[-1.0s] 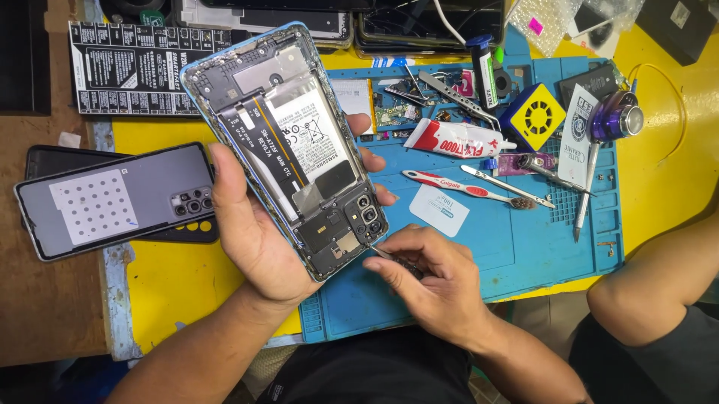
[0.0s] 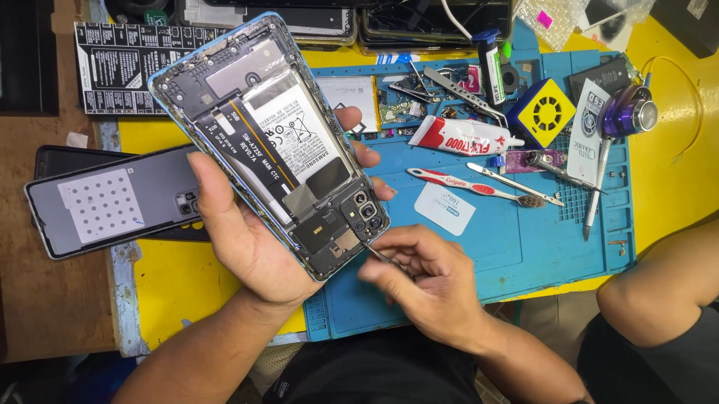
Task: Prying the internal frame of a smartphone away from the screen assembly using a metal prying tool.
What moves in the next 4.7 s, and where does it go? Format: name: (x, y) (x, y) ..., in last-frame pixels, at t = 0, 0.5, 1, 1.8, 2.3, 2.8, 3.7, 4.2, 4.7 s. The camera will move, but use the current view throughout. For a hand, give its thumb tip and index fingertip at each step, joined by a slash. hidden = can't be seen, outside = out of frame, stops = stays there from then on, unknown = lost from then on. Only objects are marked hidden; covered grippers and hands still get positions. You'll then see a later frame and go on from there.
opened smartphone with exposed internals: (270, 146) (260, 144) (253, 143) (250, 145) (262, 106) (265, 98) (291, 116) (295, 119) (289, 119)
thin metal prying tool: (389, 263) (387, 264) (380, 263) (363, 249) (402, 217) (380, 183) (396, 236) (386, 243) (376, 252)
left hand: (195, 160)/(323, 102) (186, 169)/(309, 97) (178, 170)/(297, 93) (174, 163)/(286, 88) (150, 120)/(312, 27) (204, 103)/outside (235, 110)/(333, 56) (238, 105)/(347, 79) (221, 95)/(343, 72)
right hand: (376, 261)/(373, 248) (358, 274)/(370, 246) (351, 272)/(363, 246) (362, 253)/(355, 244) (370, 220)/(375, 212) (392, 188)/(380, 184) unknown

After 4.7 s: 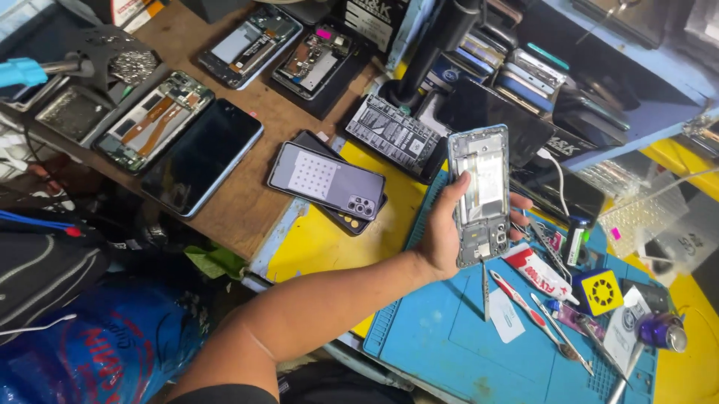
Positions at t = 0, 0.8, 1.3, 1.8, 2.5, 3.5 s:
opened smartphone with exposed internals: (480, 195) (458, 174) (459, 177) (453, 178) stops
thin metal prying tool: (485, 292) (488, 258) (492, 276) (488, 277) (488, 272) (477, 265)
left hand: (459, 167)/(521, 190) (440, 163)/(480, 142) (445, 176)/(473, 152) stops
right hand: (506, 386)/(516, 386) (485, 262)/(482, 258) (472, 271)/(484, 265) (472, 273)/(481, 264) (479, 267)/(476, 262) (482, 269)/(473, 262)

